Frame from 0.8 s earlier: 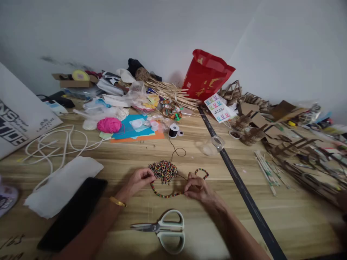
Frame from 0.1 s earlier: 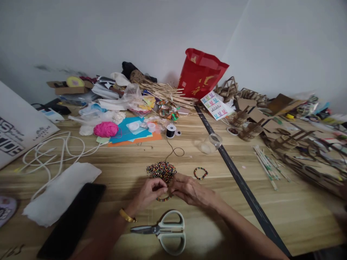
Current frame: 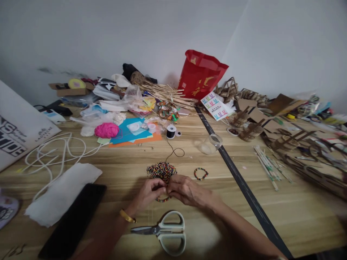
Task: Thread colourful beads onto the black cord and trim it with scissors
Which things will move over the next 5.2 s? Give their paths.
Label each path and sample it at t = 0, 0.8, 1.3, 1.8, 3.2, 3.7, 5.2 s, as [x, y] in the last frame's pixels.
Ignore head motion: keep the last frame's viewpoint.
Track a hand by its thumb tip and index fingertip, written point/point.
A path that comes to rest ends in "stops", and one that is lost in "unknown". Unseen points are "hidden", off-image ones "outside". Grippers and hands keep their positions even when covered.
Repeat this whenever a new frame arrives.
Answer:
right hand: [169, 194]/[169, 197] [168, 192]/[168, 192] [170, 183]/[167, 174] [169, 191]/[166, 192] [166, 197]/[165, 202] [166, 190]/[166, 190] [168, 188]/[169, 188]

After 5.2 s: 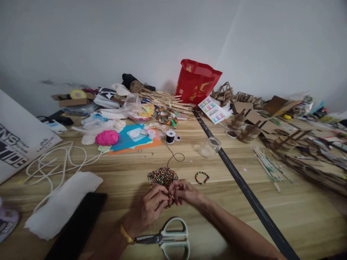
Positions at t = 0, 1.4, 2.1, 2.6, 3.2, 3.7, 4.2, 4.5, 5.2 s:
beaded strand on black cord: [170, 201] [162, 205] [165, 211] [165, 211] [163, 212] stops
left hand: [166, 198]/[169, 203] [168, 198]/[164, 200] [165, 198]/[166, 202] [167, 200]/[167, 203] [167, 197]/[165, 201] [167, 198]/[165, 200] [167, 199]/[165, 200] stops
right hand: [170, 194]/[171, 194] [169, 203]/[166, 202] [169, 196]/[168, 199] [168, 196]/[168, 199] [168, 198]/[168, 199] [167, 196]/[168, 199] [168, 197]/[169, 202] [169, 196]/[169, 200] [166, 196]/[168, 198]

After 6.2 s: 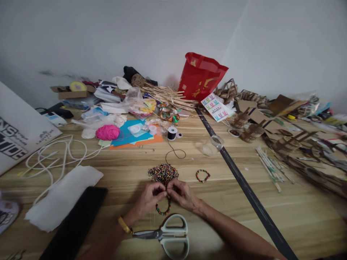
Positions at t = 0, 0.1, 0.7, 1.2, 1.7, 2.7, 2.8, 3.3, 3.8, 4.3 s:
beaded strand on black cord: [163, 209] [163, 209] [163, 208] [172, 200] [168, 202] [169, 203] [169, 203] [169, 201] [170, 200] [171, 205]
left hand: [167, 193]/[166, 196] [168, 193]/[166, 196] [167, 197]/[163, 198] [168, 197]/[165, 200] [169, 201]/[166, 202] [168, 194]/[168, 195] [167, 193]/[168, 196] [167, 196]/[166, 197] [165, 194]/[167, 199] [166, 201]/[171, 200]
right hand: [167, 191]/[169, 194] [167, 191]/[169, 194] [170, 196]/[172, 198] [177, 199]/[177, 200] [174, 198]/[175, 199] [169, 200]/[164, 197] [169, 199]/[165, 198] [170, 196]/[169, 199] [167, 189]/[169, 193] [168, 192]/[169, 195]

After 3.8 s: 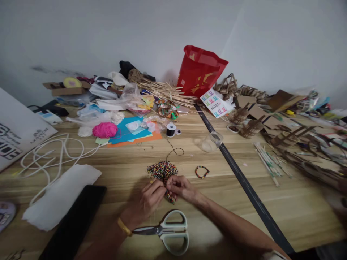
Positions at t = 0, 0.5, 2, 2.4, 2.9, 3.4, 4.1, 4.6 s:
beaded strand on black cord: [169, 196] [170, 201] [170, 189] [169, 190] [171, 192] [172, 193] [171, 192] [171, 195]
left hand: [164, 191]/[167, 196] [166, 198]/[170, 197] [166, 191]/[164, 195] stops

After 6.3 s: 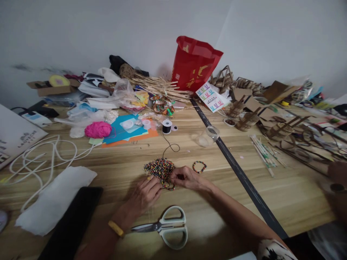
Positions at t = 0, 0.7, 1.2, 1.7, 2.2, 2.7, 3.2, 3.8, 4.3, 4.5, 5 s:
beaded strand on black cord: [169, 186] [168, 188] [169, 190] [168, 190] [166, 186] [165, 188] [165, 184] [161, 184] [161, 183] [161, 185] [163, 187]
right hand: [172, 182]/[173, 185] [167, 187]/[165, 191] [168, 188]/[169, 193] [165, 188]/[167, 191] [169, 183]/[166, 186] [167, 182]/[166, 186] [168, 176]/[168, 179] [169, 176]/[168, 177] [165, 182]/[166, 183] [164, 185]/[164, 187] [164, 184]/[165, 187]

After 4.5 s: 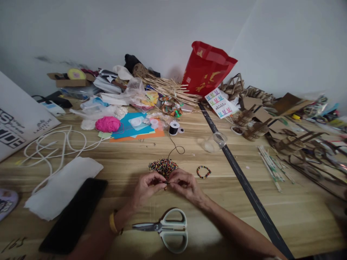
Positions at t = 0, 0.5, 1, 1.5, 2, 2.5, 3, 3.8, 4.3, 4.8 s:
beaded strand on black cord: [166, 186] [167, 187] [168, 184] [165, 191] [166, 190] [171, 191] [170, 191] [170, 191] [169, 190] [170, 186]
left hand: [165, 185]/[165, 183] [166, 185]/[167, 186] [162, 180]/[163, 180] [167, 187]/[167, 187] [162, 187]/[166, 189] [165, 192]/[170, 192] [165, 193]/[168, 192] [165, 193]/[169, 192] [163, 190]/[166, 191] [166, 185]/[165, 190]
right hand: [170, 185]/[169, 187] [169, 185]/[170, 188] [172, 179]/[171, 180] [168, 190]/[168, 192] [169, 188]/[168, 190] stops

